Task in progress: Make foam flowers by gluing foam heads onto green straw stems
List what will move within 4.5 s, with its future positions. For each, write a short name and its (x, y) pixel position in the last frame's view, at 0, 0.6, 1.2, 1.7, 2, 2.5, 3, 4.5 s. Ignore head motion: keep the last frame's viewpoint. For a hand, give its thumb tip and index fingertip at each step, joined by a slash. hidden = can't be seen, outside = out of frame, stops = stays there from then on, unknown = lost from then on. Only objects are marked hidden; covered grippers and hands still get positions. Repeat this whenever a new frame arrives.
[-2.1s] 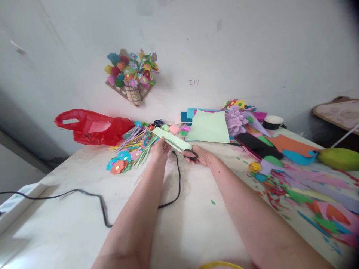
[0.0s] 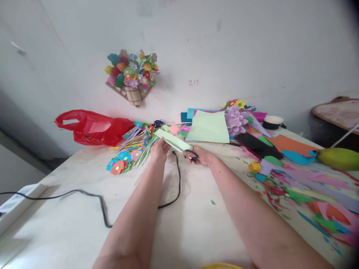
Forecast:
thin rolled green stem: (175, 146) (176, 146) (177, 147) (177, 147) (177, 147) (179, 149) (179, 149) (181, 151)

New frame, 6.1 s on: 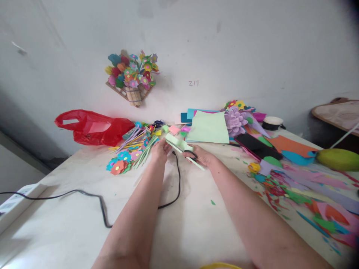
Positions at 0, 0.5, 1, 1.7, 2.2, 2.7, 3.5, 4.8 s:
black-handled scissors: (186, 152) (186, 150) (186, 150) (186, 149) (186, 149) (186, 149) (186, 148) (188, 145)
light green paper strip: (179, 142) (181, 140) (182, 140) (184, 140) (184, 140) (184, 140) (186, 140) (189, 137)
thin rolled green stem: (183, 153) (184, 151) (184, 150) (186, 152) (187, 153) (188, 154) (192, 155) (161, 136)
left hand: (166, 138)/(165, 138) (170, 139)/(168, 139) (173, 139)/(171, 140) (174, 141)/(173, 140) (173, 140)/(171, 141) (174, 141)/(173, 141) (176, 140)/(174, 141) (167, 135)/(165, 137)
right hand: (182, 156)/(185, 152) (182, 154)/(186, 149) (183, 152)/(186, 149) (183, 151)/(186, 148) (184, 152)/(186, 148) (183, 151)/(186, 148) (183, 151)/(186, 148) (183, 149)/(186, 144)

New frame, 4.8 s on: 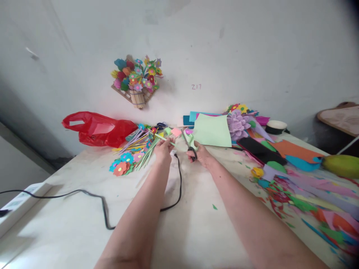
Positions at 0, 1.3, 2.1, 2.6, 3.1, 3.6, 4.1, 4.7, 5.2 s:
black-handled scissors: (190, 148) (187, 149) (191, 148) (192, 147) (189, 147) (193, 145) (208, 144) stops
light green paper strip: (191, 140) hidden hidden hidden (180, 142) (182, 148) (184, 146) (185, 142) (197, 152)
thin rolled green stem: (163, 139) (167, 145) (157, 135) (146, 150) (146, 158) stops
left hand: (170, 137)/(168, 140) (159, 135)/(165, 136) (158, 138)/(160, 141) (146, 148)/(144, 149) (182, 150)/(178, 139) (172, 140)/(172, 146) (175, 139)/(173, 144) (179, 140)/(176, 142) (191, 150)/(190, 151)
right hand: (185, 152)/(188, 147) (184, 154)/(184, 149) (186, 149)/(188, 144) (186, 149)/(188, 146) (186, 150)/(185, 147) (191, 143)/(187, 142) (211, 147)/(210, 147) (190, 146)/(191, 148) (203, 153)/(212, 157)

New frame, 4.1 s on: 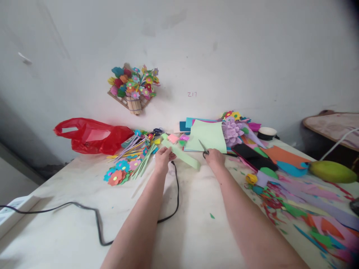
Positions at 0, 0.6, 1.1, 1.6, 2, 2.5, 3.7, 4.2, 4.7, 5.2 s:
light green paper strip: (181, 154) (182, 150) (194, 160) (197, 170) (201, 174) (203, 165) (200, 168) stops
left hand: (173, 147)/(171, 151) (176, 148)/(173, 149) (189, 158)/(187, 158) (189, 178)/(182, 161) (183, 169)/(183, 151) (202, 168)/(194, 165) (203, 174)/(204, 171) (200, 174)/(200, 173) stops
right hand: (207, 153)/(207, 153) (187, 154)/(188, 156) (200, 160)/(209, 165) (207, 172)/(209, 174) (208, 172)/(208, 175) (205, 165)/(204, 163) (212, 162)/(210, 155) (207, 165)/(205, 162) (207, 174)/(207, 174) (205, 173)/(206, 174)

